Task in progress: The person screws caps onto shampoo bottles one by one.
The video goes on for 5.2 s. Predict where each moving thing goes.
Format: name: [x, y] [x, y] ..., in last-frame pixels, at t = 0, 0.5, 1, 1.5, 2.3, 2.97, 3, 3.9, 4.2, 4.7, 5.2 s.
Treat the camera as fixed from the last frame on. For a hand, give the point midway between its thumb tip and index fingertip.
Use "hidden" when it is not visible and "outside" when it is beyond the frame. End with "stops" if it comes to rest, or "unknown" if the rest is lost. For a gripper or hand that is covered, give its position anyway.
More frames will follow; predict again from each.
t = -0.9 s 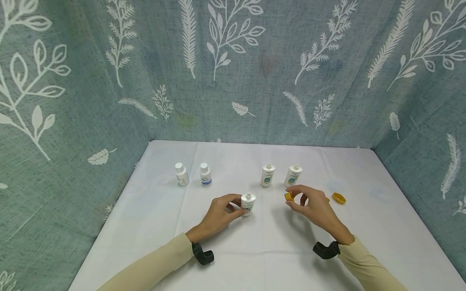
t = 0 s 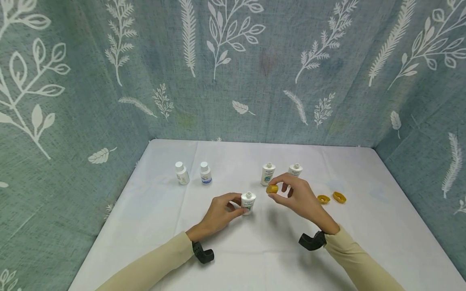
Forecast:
yellow oval cap: [272, 189] [258, 187] [249, 192] stops
right hand: [260, 190] [250, 189] [240, 193] [239, 195] [238, 195] [241, 195] [241, 195] [241, 194] [239, 196] [245, 187] [242, 193]

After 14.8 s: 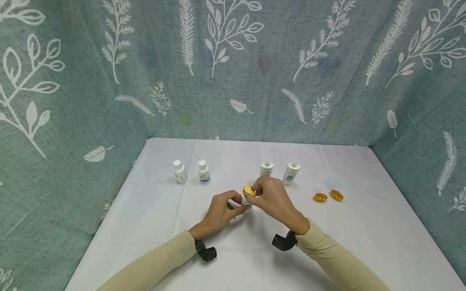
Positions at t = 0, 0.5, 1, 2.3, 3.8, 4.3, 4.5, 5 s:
white shampoo bottle: [246, 202] [248, 202] [247, 202] [248, 202] [249, 202] [248, 199] [244, 194] [235, 179]
yellow oval cap: [249, 191] [249, 192] [249, 193] [250, 193] [251, 192] [249, 190] [246, 184] [237, 170]
left hand: [238, 204] [238, 205] [238, 205] [238, 205] [239, 203] [239, 200] [234, 194] [226, 179]
right hand: [241, 194] [241, 190] [240, 193] [240, 196] [242, 195] [243, 194] [240, 187] [232, 172]

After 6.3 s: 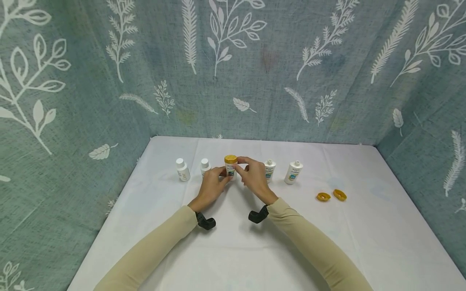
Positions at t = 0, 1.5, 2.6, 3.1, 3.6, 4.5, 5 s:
white shampoo bottle: [269, 171] [269, 171] [269, 171] [270, 171] [269, 172] [259, 184] [255, 195]
left hand: [223, 172] [222, 182] [250, 178] [257, 173] [258, 172] [248, 185] [244, 195]
right hand: [225, 161] [246, 169] [268, 167] [264, 165] [262, 167] [253, 179] [249, 189]

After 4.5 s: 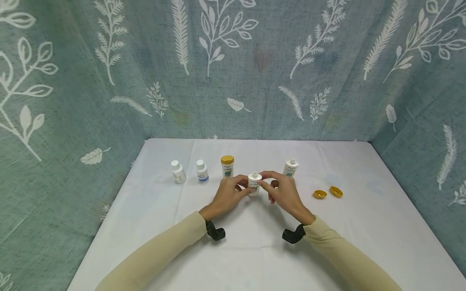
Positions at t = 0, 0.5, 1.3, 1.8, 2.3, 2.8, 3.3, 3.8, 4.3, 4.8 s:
white shampoo bottle: [254, 184] [250, 195] [249, 201] stops
yellow oval cap: [320, 194] [320, 194] [320, 194] [320, 194] [320, 194] [319, 194] [319, 194] [319, 193] [315, 193] [307, 191]
left hand: [244, 185] [240, 196] [240, 203] stops
right hand: [249, 179] [245, 189] [244, 197] [246, 197] [267, 194] [291, 192] [305, 194] [307, 193] [305, 194] [297, 191]

